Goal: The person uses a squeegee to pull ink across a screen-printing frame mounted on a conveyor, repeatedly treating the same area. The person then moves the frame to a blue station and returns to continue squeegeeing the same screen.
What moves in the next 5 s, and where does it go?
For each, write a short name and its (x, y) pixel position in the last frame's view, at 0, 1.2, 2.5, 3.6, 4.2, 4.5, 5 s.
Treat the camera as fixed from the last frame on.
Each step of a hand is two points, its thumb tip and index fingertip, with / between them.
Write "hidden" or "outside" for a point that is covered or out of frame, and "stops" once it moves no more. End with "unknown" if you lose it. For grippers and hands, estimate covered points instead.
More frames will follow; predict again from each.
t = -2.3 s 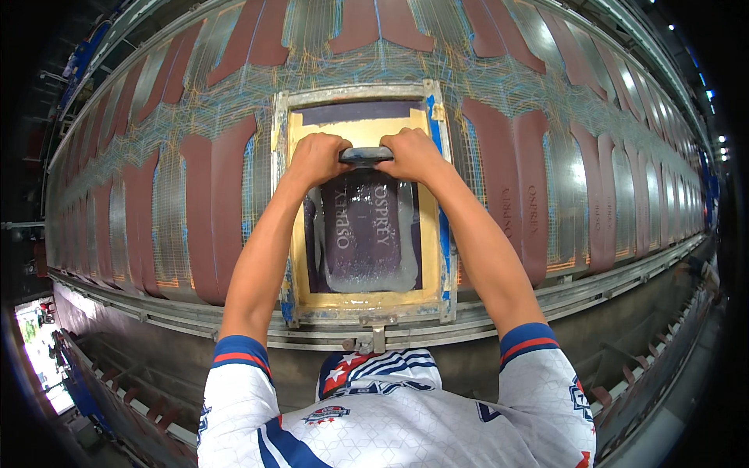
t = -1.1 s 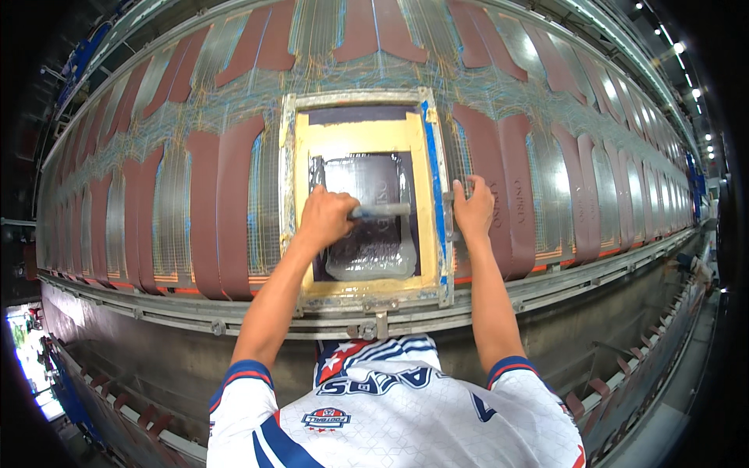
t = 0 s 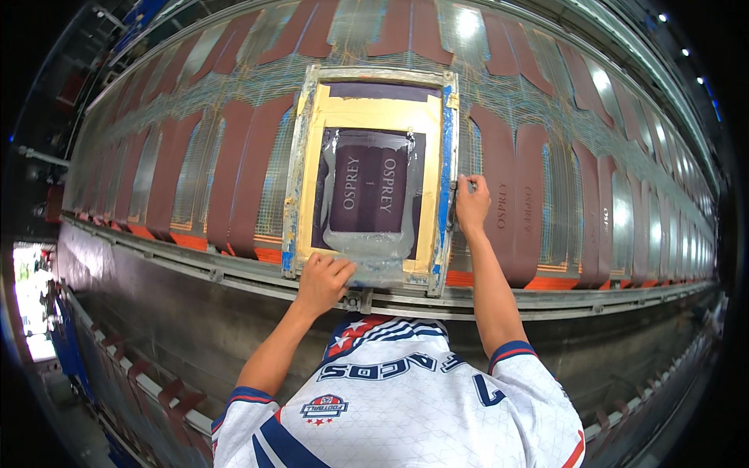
gray-blue squeegee: (370, 270) (377, 182) (372, 181) (321, 194) (323, 148) (354, 169) (374, 142)
left hand: (344, 284)/(352, 269) (355, 193)/(360, 178) (348, 195)/(352, 182) (319, 221)/(306, 218) (321, 171)/(308, 172) (342, 185)/(333, 179) (356, 155)/(358, 144)
right hand: (462, 178)/(467, 182) (395, 194)/(399, 181) (461, 177)/(467, 182) (465, 174)/(468, 182) (455, 180)/(460, 184) (442, 150)/(451, 143) (388, 159)/(400, 151)

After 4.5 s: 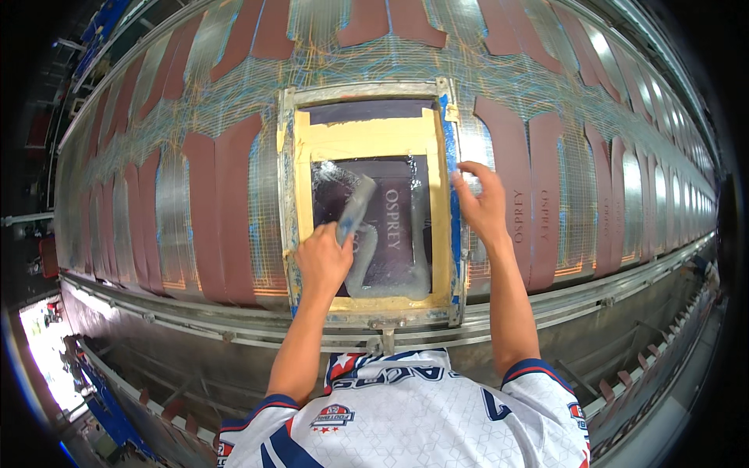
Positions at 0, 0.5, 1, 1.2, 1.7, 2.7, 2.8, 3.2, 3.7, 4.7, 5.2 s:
gray-blue squeegee: (355, 211) (371, 175) (377, 181) (374, 155) (383, 286) (378, 285) (377, 299) (337, 271) (330, 193) (333, 162) (342, 270)
metal screen-printing frame with yellow tape: (371, 205) (371, 205) (371, 205) (371, 205) (371, 205) (375, 204) (365, 207) (324, 194) (332, 200) stops
left hand: (345, 232)/(335, 226) (354, 193)/(353, 181) (357, 201)/(359, 186) (356, 172)/(357, 157) (354, 300)/(363, 285) (351, 298)/(363, 284) (355, 312)/(364, 296) (315, 285)/(318, 273) (315, 204)/(313, 190) (313, 176)/(316, 162) (322, 271)/(326, 260)
right hand: (452, 180)/(459, 167) (390, 191)/(401, 178) (398, 198)/(406, 182) (394, 171)/(400, 155) (431, 234)/(441, 215) (476, 192)/(479, 196) (467, 195)/(469, 198) (412, 189)/(416, 188) (415, 194)/(421, 193) (347, 174)/(355, 161) (355, 269)/(356, 252)

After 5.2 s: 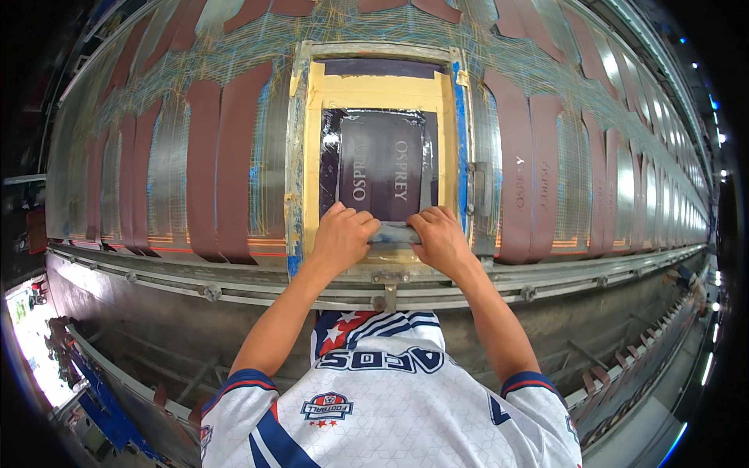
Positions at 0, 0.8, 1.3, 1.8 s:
gray-blue squeegee: (392, 234) (389, 130) (393, 242) (392, 238)
left hand: (366, 235)/(374, 221) (356, 143)/(369, 132) (365, 255)/(371, 241) (365, 248)/(366, 236)
right hand: (407, 234)/(410, 215) (480, 157)/(481, 163) stops

